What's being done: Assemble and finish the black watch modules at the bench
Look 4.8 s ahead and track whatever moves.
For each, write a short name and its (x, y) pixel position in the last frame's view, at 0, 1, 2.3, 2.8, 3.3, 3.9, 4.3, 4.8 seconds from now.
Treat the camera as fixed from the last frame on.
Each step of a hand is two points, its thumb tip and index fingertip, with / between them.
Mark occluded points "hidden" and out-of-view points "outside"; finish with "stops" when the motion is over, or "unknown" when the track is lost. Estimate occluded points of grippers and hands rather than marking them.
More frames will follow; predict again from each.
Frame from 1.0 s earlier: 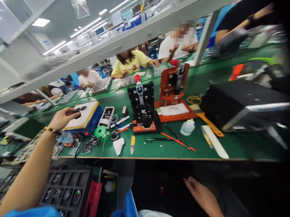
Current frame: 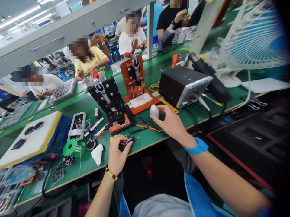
clear glue bottle with needle tip: (154, 112) (152, 136) (152, 137) (151, 137) (151, 136) (154, 136) (153, 135) (150, 137)
left hand: (130, 141)/(129, 140) (131, 140)/(131, 137) (130, 142)/(128, 135) stops
right hand: (152, 116)/(155, 109) (155, 137)/(149, 131) (155, 138)/(149, 134) (155, 137)/(148, 133) (155, 137)/(148, 133) (157, 137)/(151, 133) (157, 136)/(151, 132) (154, 138)/(147, 133)

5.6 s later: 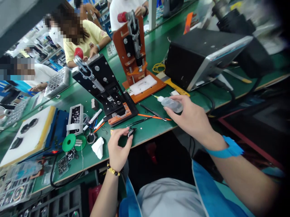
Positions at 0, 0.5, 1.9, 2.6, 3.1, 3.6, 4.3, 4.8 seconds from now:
round black watch module: (130, 133) (128, 137) (125, 114) (124, 111) (123, 114) stops
clear glue bottle with needle tip: (172, 104) (162, 98) (157, 101) stops
flat black strip tool with metal tip: hidden hidden (101, 125) (111, 119) stops
left hand: (130, 135)/(130, 130) (128, 138)/(129, 136) (104, 128)/(103, 124) (108, 124)/(109, 121) stops
right hand: (166, 109)/(171, 98) (157, 104)/(162, 91) (126, 119)/(129, 113) (124, 116)/(128, 110) (125, 117)/(126, 114) (126, 119)/(126, 114) stops

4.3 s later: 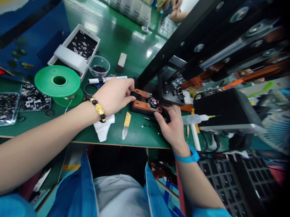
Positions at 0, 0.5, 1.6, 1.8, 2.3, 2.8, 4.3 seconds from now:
round black watch module: (154, 102) (154, 102) (155, 102) (155, 102) (154, 102) (154, 102) (159, 112)
right hand: (156, 113)/(158, 107) (155, 113)/(158, 107) (158, 110)/(157, 108) (159, 110)/(158, 108) (155, 106)/(155, 104) (153, 107)/(157, 105) (155, 116)/(160, 108)

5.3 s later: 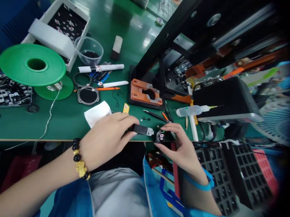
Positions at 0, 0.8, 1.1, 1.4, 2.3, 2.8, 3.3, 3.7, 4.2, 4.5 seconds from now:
round black watch module: (161, 136) (161, 134) (160, 133) (160, 133) (160, 129) (162, 130) (171, 104) (158, 94) stops
flat black strip tool with metal tip: (142, 130) (145, 130) (145, 130) (145, 129) (140, 126) (140, 123) (146, 98) (141, 86) stops
left hand: (133, 132)/(137, 127) (136, 131)/(141, 125) (136, 132)/(140, 126) (136, 131)/(141, 125) (133, 129)/(136, 123) (135, 126)/(137, 120) (143, 102)/(141, 95) (140, 87)/(133, 81) (143, 89)/(135, 82) (141, 90)/(134, 82)
right hand: (155, 141)/(160, 130) (158, 140)/(163, 129) (157, 140)/(162, 128) (157, 140)/(162, 128) (156, 138)/(166, 123) (161, 140)/(166, 131) (170, 119)/(178, 104) (156, 105)/(161, 95) (162, 98)/(163, 94) (165, 95)/(163, 95)

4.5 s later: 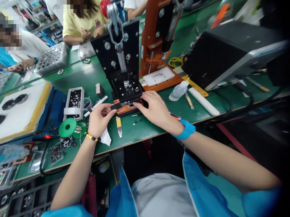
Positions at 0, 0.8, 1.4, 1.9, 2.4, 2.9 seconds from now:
red-handled lever of the black press: (106, 8) (106, 8) (106, 8) (106, 8) outside (132, 71)
left hand: (117, 110)/(114, 106) (116, 111)/(115, 108) (113, 111)/(115, 105) (112, 108)/(115, 106) stops
right hand: (135, 102)/(136, 102) (133, 105)/(135, 101) (133, 109)/(133, 105) (160, 43)/(149, 35) unknown

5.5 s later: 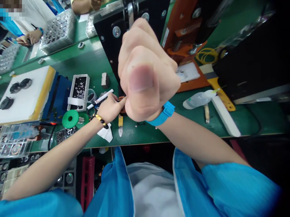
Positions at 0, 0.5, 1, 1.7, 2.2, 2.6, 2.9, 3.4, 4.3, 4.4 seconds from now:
round black watch module: hidden hidden hidden hidden hidden hidden (136, 107) (138, 107) (152, 149) (153, 150)
flat black strip tool with metal tip: hidden hidden (117, 103) (122, 105) (110, 107) (113, 112) hidden hidden hidden hidden
red-handled lever of the black press: hidden (139, 82) outside stops

